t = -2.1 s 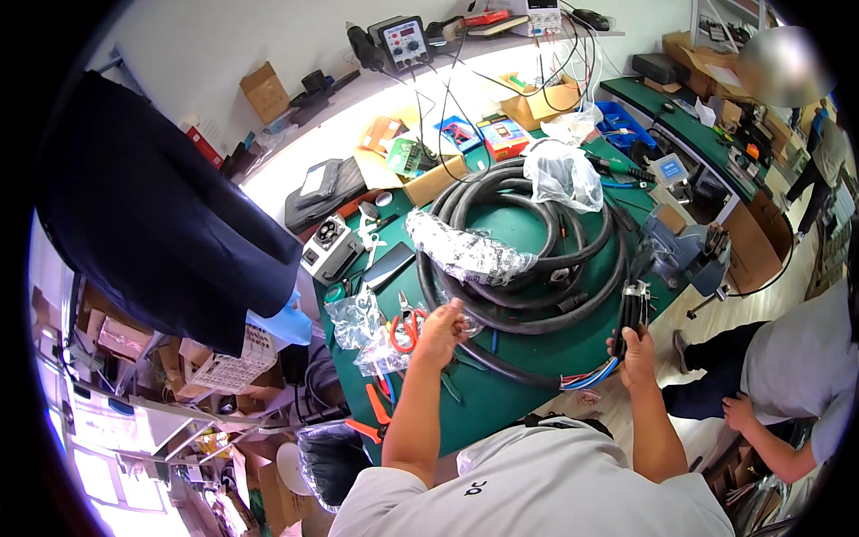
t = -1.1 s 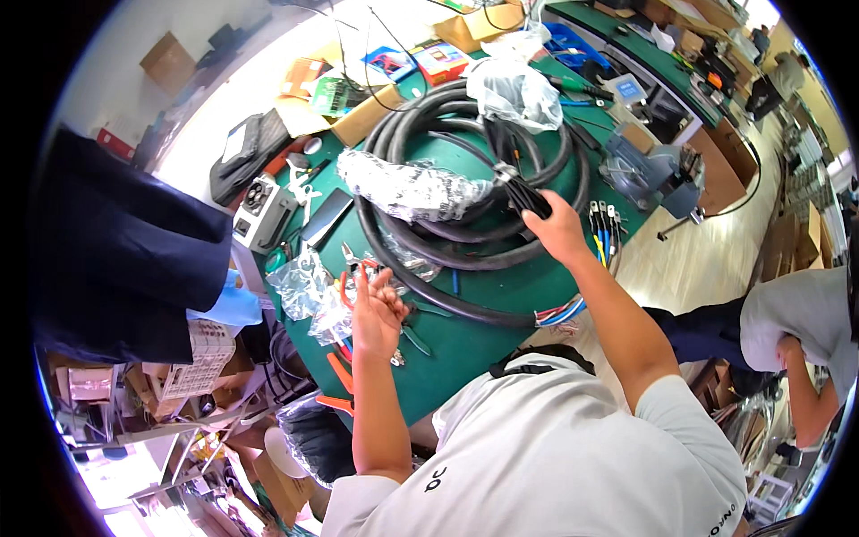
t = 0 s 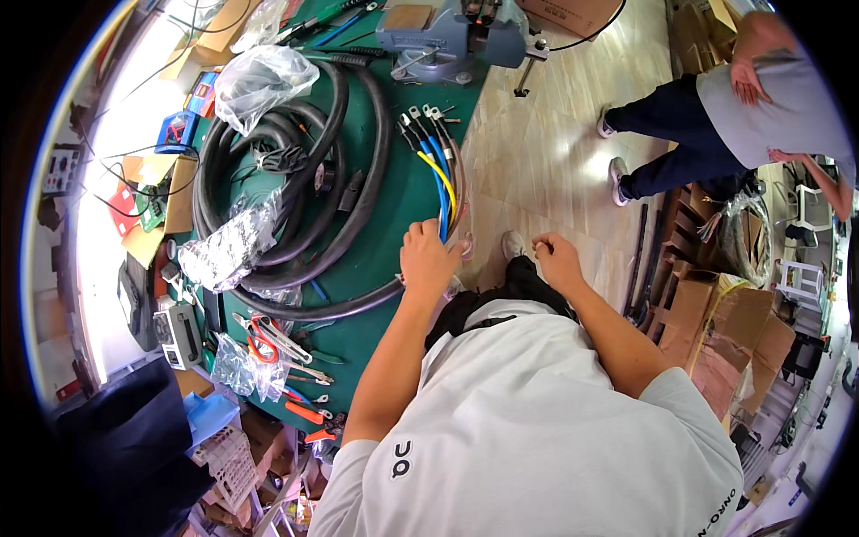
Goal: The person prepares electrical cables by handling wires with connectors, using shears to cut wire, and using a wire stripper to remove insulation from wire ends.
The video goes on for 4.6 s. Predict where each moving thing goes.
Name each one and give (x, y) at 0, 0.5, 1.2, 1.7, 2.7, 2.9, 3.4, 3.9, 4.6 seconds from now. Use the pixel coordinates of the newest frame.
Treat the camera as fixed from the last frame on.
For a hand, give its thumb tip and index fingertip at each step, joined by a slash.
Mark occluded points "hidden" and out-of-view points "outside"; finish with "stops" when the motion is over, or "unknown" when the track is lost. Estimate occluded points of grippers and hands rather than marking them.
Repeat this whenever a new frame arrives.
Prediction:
thick black cable with colored wire ends: (443, 226) (416, 220) (406, 217) (428, 229) (443, 244) (447, 244) (442, 251) (434, 262) (435, 244)
left hand: (455, 244)/(434, 226) (427, 229)/(411, 230) (426, 226)/(414, 228) (443, 252)/(432, 241) (422, 232)/(419, 217) (435, 232)/(434, 219) (430, 220)/(439, 222) (364, 239)/(384, 233) (429, 239)/(442, 242)
right hand: (539, 244)/(536, 243) (496, 231)/(488, 243) (456, 164)/(442, 174) (449, 139)/(417, 164) (437, 205)/(448, 208) (439, 209)/(444, 212) (438, 215)/(445, 206) (445, 197)/(448, 196) (417, 137)/(406, 132)

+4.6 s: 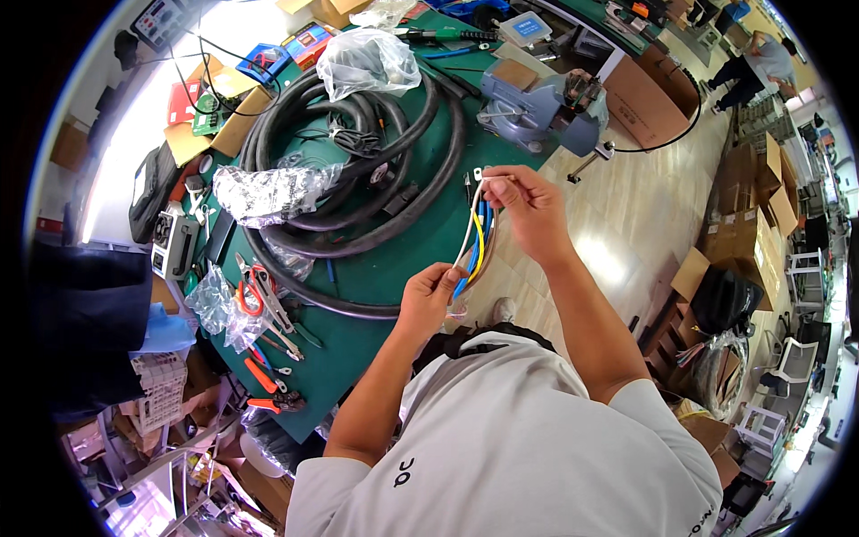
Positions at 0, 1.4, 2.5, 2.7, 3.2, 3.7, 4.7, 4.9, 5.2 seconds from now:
thick black cable with colored wire ends: (467, 274) (457, 296) (445, 295) (454, 283) (465, 272) (459, 283) stops
left hand: (458, 269)/(466, 276) (550, 277)/(543, 254) (487, 202)/(482, 203) (494, 195)/(490, 196) (506, 201)/(498, 200) (436, 313)/(428, 332) (543, 227)/(537, 215) (546, 225)/(539, 221) (548, 226)/(543, 224)
right hand: (496, 181)/(487, 172) (586, 233)/(582, 242) (512, 170)/(501, 185) (511, 190)/(504, 201) (514, 190)/(508, 184) (531, 203)/(528, 200) (547, 222)/(547, 219) stops

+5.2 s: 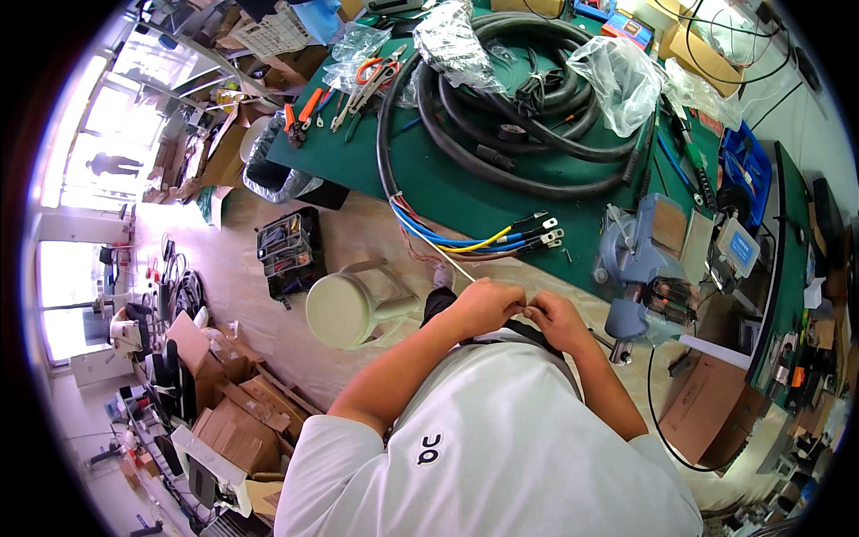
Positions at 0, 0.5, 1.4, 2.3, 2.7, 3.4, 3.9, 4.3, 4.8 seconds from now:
thick black cable with colored wire ends: (438, 240) (419, 231) (311, 188) (310, 203) (307, 215) (418, 216) (415, 218) (424, 222) (423, 223)
green-handled wire stripper: (357, 121) (357, 121) (357, 121) (362, 108) (356, 118) (463, 210) (532, 286) (528, 301) (523, 301)
silver locking pliers: (370, 87) (370, 87) (382, 89) (392, 68) stops
left hand: (518, 311)/(520, 305) (482, 283)/(487, 272) (270, 212)/(275, 212) (279, 212)/(282, 214) (283, 209)/(288, 212) (423, 174)/(444, 180) (518, 247)/(527, 251) (517, 275)/(526, 278) (512, 281)/(523, 282)
right hand: (526, 312)/(530, 310) (521, 224)/(527, 212) (372, 124)/(399, 109) (372, 131)/(391, 120) (362, 136)/(398, 131) (475, 271)/(494, 205) (519, 313)/(544, 268) (516, 339)/(540, 289) (508, 330)/(535, 292)

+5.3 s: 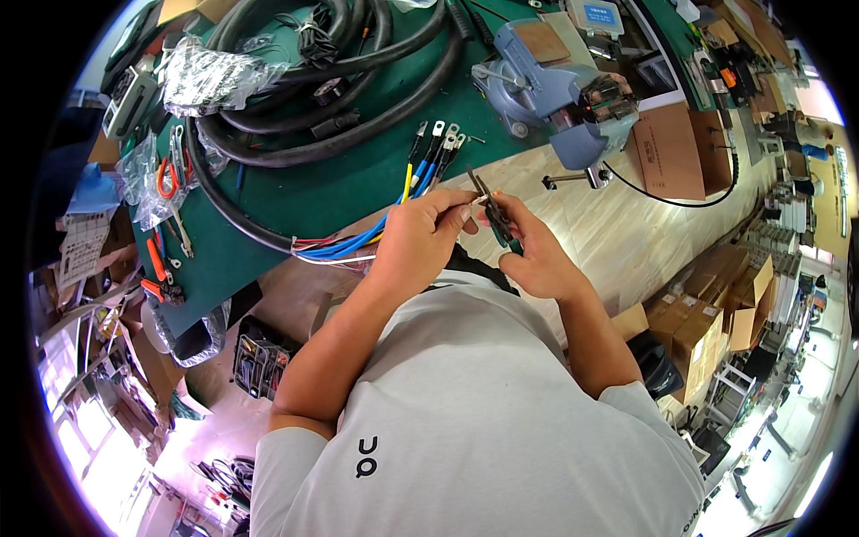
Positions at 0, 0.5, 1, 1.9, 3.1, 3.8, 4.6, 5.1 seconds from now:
thick black cable with colored wire ends: (338, 248) (339, 248) (340, 249) (382, 236) (384, 234) (383, 248) (383, 233) (380, 233)
green-handled wire stripper: (495, 219) (495, 218) (496, 221) (511, 231) (513, 225) (516, 222) (513, 214) (510, 210)
left hand: (463, 210)/(471, 200) (463, 211)/(471, 201) (464, 214)/(471, 206) (499, 204)/(492, 194) (503, 195)/(492, 187) (496, 191)/(494, 185) (501, 184)/(496, 177) (501, 184)/(493, 175)
right hand: (497, 249)/(489, 196) (501, 251)/(487, 199) (507, 253)/(488, 201) (515, 255)/(513, 210) (519, 247)/(519, 216) (522, 241)/(526, 215) (519, 236)/(525, 212) (518, 232)/(524, 209)

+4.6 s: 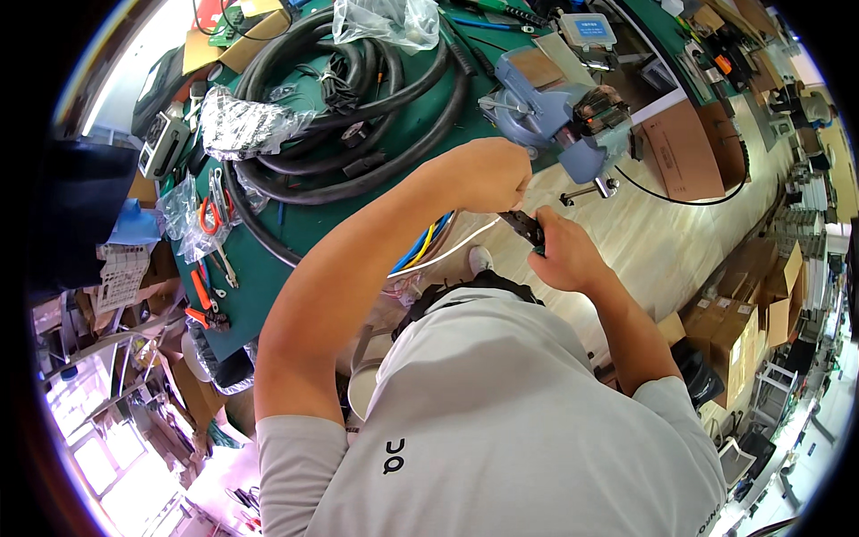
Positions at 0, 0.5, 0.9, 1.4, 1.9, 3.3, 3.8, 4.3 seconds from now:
thick black cable with colored wire ends: (413, 255) (411, 256) (408, 260) (405, 264) (408, 261) (351, 293) (309, 310) (303, 312)
green-handled wire stripper: (528, 230) (525, 227) (521, 224) (521, 220) (518, 227) (381, 217) (363, 220) (363, 220)
left hand: (513, 203)/(508, 197) (513, 204)/(505, 197) (510, 202)/(501, 195) (511, 202)/(500, 197) (471, 169)/(466, 163) (314, 300)/(323, 292) (257, 372)/(265, 364) (276, 371)/(283, 365)
right hand: (538, 250)/(540, 228) (535, 247)/(539, 225) (533, 243)/(538, 220) (538, 241)/(539, 215) (522, 249)/(520, 233) (421, 221)/(403, 192) (296, 234)/(287, 216) (225, 204)/(229, 191)

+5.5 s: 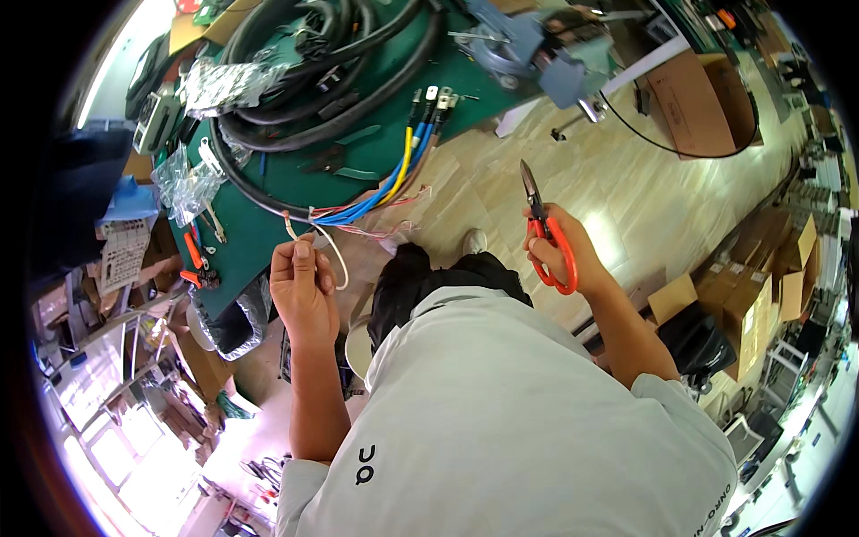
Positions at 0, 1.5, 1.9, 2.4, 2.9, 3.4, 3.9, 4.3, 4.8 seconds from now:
thick black cable with colored wire ends: (352, 212) (385, 207) (368, 215) (351, 210) (347, 211) (350, 211) (351, 208) (352, 209) (343, 212)
red-handled shears: (544, 232) (582, 237) (558, 233) (514, 245) (495, 242) (491, 239) (487, 233) (482, 214) (500, 209)
left hand: (301, 244)/(312, 243) (363, 195)/(365, 209) (379, 237)/(381, 242) (436, 210)/(435, 215) (436, 211)/(437, 219) (436, 215)/(443, 219) (434, 208)/(442, 213) (430, 195)/(437, 201) (403, 206)/(417, 209)
right hand: (535, 242)/(526, 218) (566, 237)/(573, 225) (543, 234)/(543, 220) (513, 254)/(493, 221) (494, 255)/(464, 216) (488, 252)/(463, 215) (481, 243)/(460, 214) (479, 222)/(462, 207) (487, 211)/(491, 187)

